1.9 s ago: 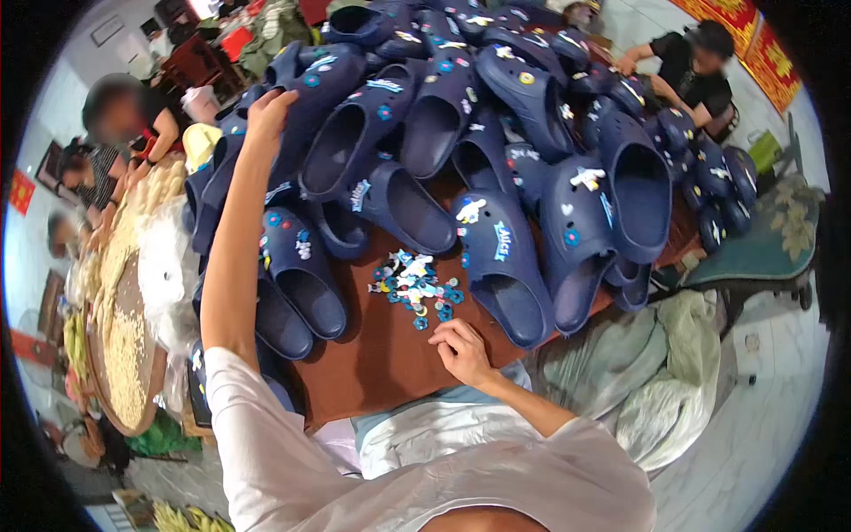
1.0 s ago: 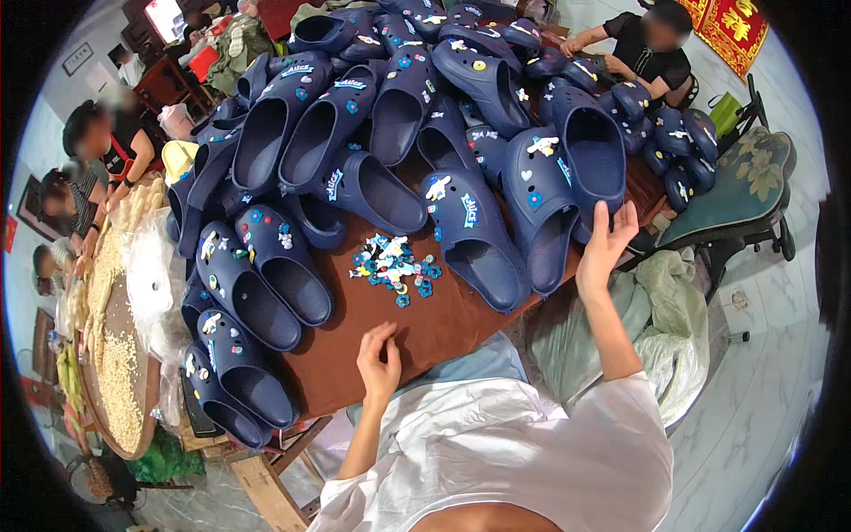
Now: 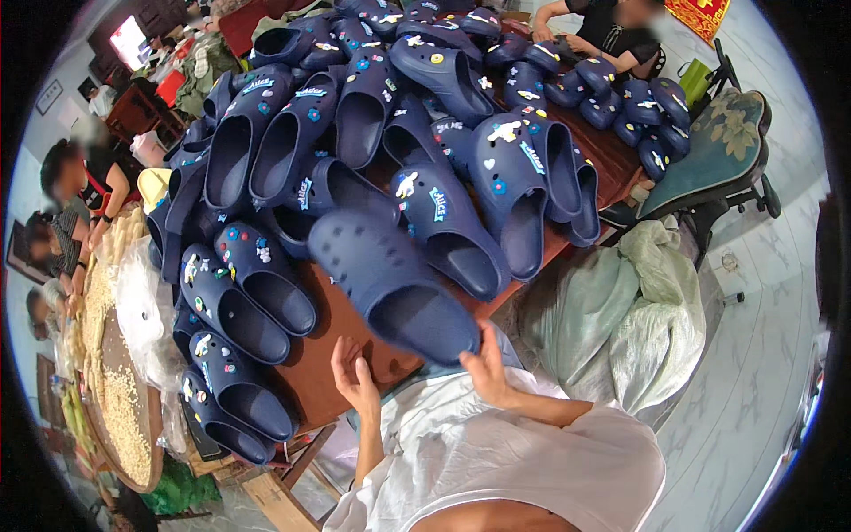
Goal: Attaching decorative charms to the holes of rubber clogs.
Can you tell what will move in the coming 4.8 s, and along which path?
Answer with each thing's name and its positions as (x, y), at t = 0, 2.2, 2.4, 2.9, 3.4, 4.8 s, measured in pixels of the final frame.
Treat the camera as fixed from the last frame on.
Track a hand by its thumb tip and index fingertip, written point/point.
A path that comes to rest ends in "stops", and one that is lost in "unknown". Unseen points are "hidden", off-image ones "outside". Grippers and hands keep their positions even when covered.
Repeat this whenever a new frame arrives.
white cartoon dog charm: hidden hidden hidden (356, 274) (344, 306) (373, 316)
right hand: (461, 355)/(470, 319) (387, 279)/(376, 268) (385, 279)/(373, 268) (373, 279)/(362, 269) (366, 314)/(346, 305) (379, 317)/(368, 293)

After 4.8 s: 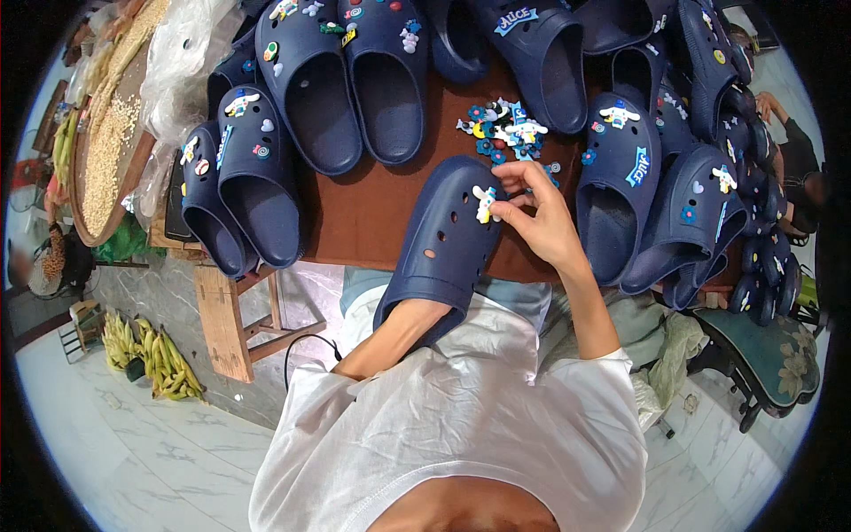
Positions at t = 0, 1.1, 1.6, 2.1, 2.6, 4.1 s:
white cartoon dog charm: (484, 202) (465, 196) (459, 190) (465, 192) (466, 189) (457, 180)
blue flower charm: hidden hidden (530, 195) (503, 189) (475, 252) (469, 238)
right hand: (491, 210)/(498, 175) (468, 215)/(478, 184) (535, 216)/(536, 207) (505, 200)/(512, 187) (485, 249)/(480, 242) (532, 204)/(555, 174)

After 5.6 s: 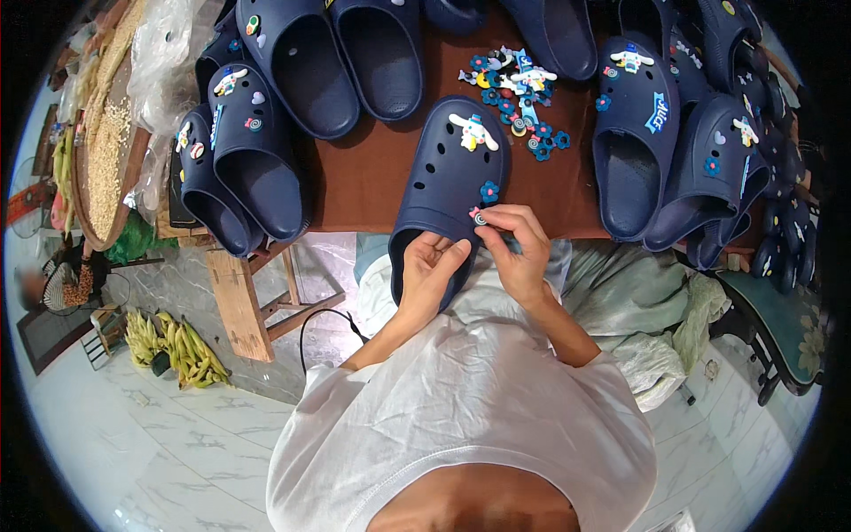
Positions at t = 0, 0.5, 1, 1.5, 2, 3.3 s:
small round pink charm: (476, 214) (475, 216) (473, 214) (476, 218) (477, 219) (489, 235)
blue Alice lettering charm: hidden hidden hidden hidden (528, 113) (451, 172)
left hand: (463, 244)/(470, 219) (463, 245)/(471, 226) (462, 243)/(471, 222) (444, 237)/(453, 208) (427, 218)/(441, 195) (443, 191)/(460, 176)
right hand: (476, 230)/(483, 216) (489, 245)/(483, 217) (489, 246)/(477, 217) (539, 150)/(544, 121) (537, 135)/(539, 116) (484, 179)/(466, 164)

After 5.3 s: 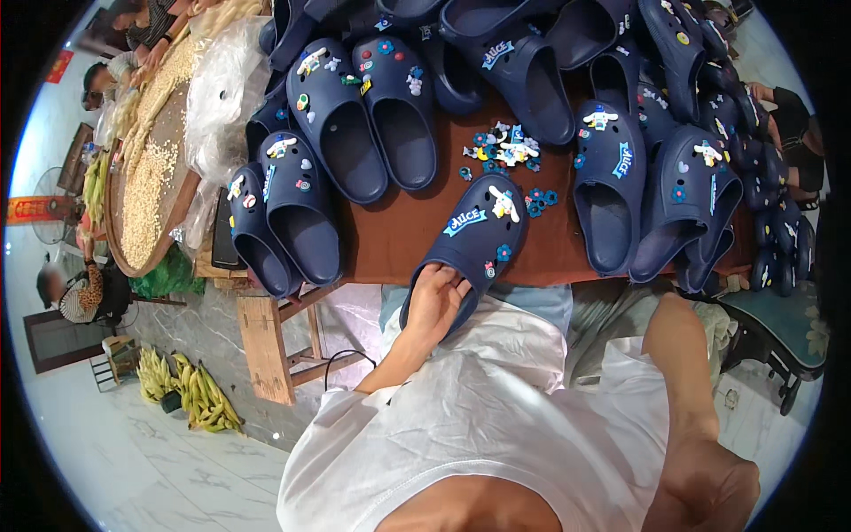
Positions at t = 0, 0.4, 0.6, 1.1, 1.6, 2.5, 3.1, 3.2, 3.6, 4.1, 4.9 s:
navy rubber clog: (467, 249) (467, 249) (471, 247) (518, 176) (613, 59) (602, 77) stops
white cartoon dog charm: (503, 203) (501, 204) (503, 203) (554, 129) (653, 14) (669, 65) stops
blue flower charm: (503, 253) (501, 253) (504, 250) (554, 191) (658, 60) hidden hidden hidden hidden hidden hidden
small round pink charm: (489, 269) (486, 269) (488, 267) (526, 212) (639, 76) hidden hidden hidden hidden hidden hidden
blue Alice lettering charm: (464, 221) (461, 221) (463, 219) (499, 144) (609, 21) (647, 48) stops
left hand: (452, 270)/(458, 246) (449, 272)/(457, 250) (446, 272)/(455, 252) (469, 200)/(489, 190) (596, 59)/(607, 62) (584, 178)/(597, 159) (467, 259)/(477, 245) (467, 260)/(477, 245) (463, 257)/(475, 244) (461, 257)/(473, 244) (456, 256)/(472, 244)

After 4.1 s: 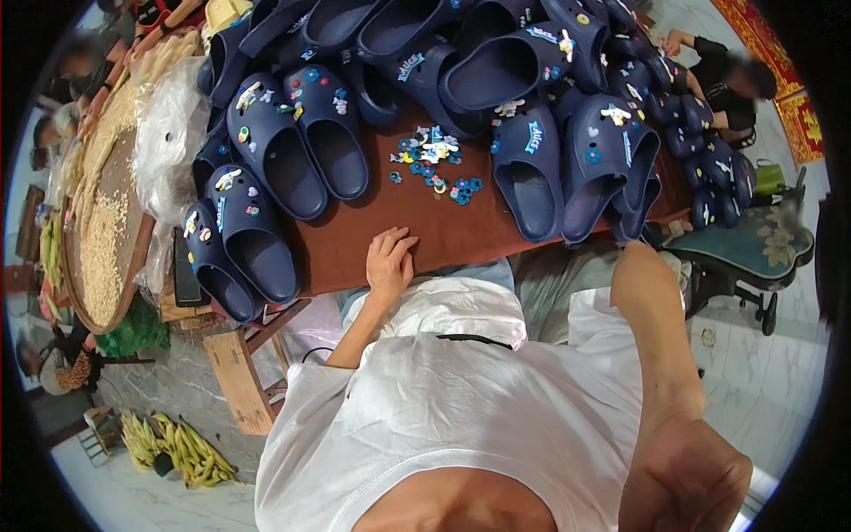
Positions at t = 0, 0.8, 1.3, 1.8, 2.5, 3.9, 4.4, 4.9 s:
navy rubber clog: (507, 68) (507, 68) (507, 68) (507, 68) (507, 68) (541, 49) (552, 52) (550, 53)
navy clog with charms: (527, 168) (527, 168) (527, 168) (522, 159) (518, 188) (513, 203) (513, 208) (509, 210)
white cartoon dog charm: (565, 44) (565, 44) (565, 44) (565, 44) (565, 44) outside stops
blue flower charm: hidden hidden (557, 71) (557, 71) hidden (570, 28) (576, 33) (575, 33)
small round pink charm: hidden hidden (553, 73) (553, 73) (553, 73) (570, 32) (575, 41) (573, 42)
blue Alice lettering charm: (541, 35) (541, 35) (541, 35) (541, 35) (541, 35) (528, 9) (534, 20) (532, 20)
left hand: (405, 254)/(413, 240) (400, 254)/(412, 239) (394, 255)/(408, 239) (425, 232)/(434, 217) (445, 209)/(449, 195) (521, 124)/(525, 133) (547, 122)/(546, 131) (547, 120)/(544, 135)
right hand: outside outside (476, 234)/(483, 211) (535, 188)/(553, 151) (528, 208)/(558, 171) (523, 220)/(550, 187) (521, 229)/(546, 196) (520, 231)/(545, 196)

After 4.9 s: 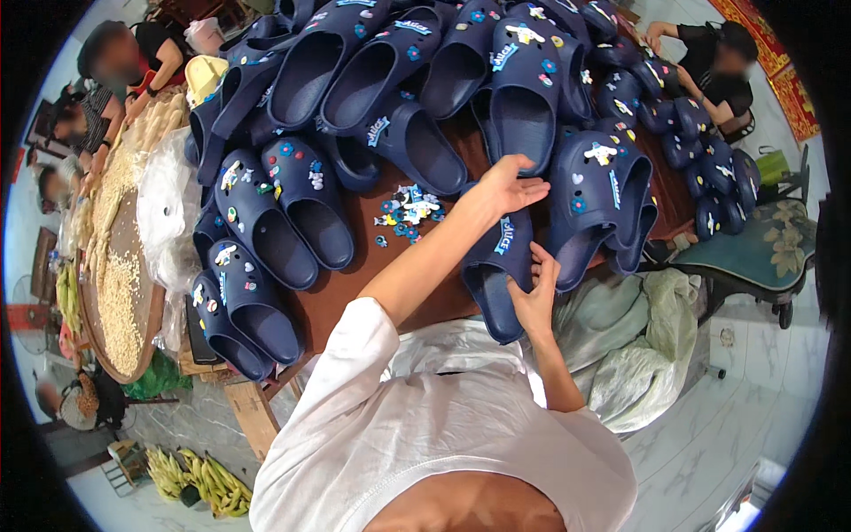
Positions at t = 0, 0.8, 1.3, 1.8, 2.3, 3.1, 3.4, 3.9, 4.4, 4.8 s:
navy rubber clog: (524, 93) (523, 108) (523, 120) (504, 151) stops
navy clog with charms: (497, 263) (497, 279) (493, 278) (495, 290) (497, 297) (432, 313) stops
white cartoon dog charm: (525, 33) (527, 49) (526, 65) (509, 94) stops
blue flower charm: (549, 65) (549, 84) (549, 99) (529, 132) stops
small round pink charm: (545, 80) (546, 100) (547, 114) (525, 148) stops
blue Alice lettering charm: (503, 56) (511, 69) (513, 84) (494, 126) stops
left hand: (531, 162)/(532, 176) (523, 172)/(539, 187) (541, 190)/(553, 200) (508, 183)/(494, 162) (475, 204)/(463, 181) (392, 286)/(388, 266) (397, 287)/(397, 272) (401, 282)/(394, 284) (407, 286)/(402, 288) (413, 287)/(401, 294)
right hand: (510, 281)/(534, 245) (513, 293)/(532, 254) (511, 296)/(528, 257) (514, 312)/(527, 271) (520, 322)/(530, 282) (461, 308)/(449, 279) (424, 309)/(420, 273) (424, 286)/(429, 274) (430, 280)/(433, 275) (428, 253)/(432, 244)

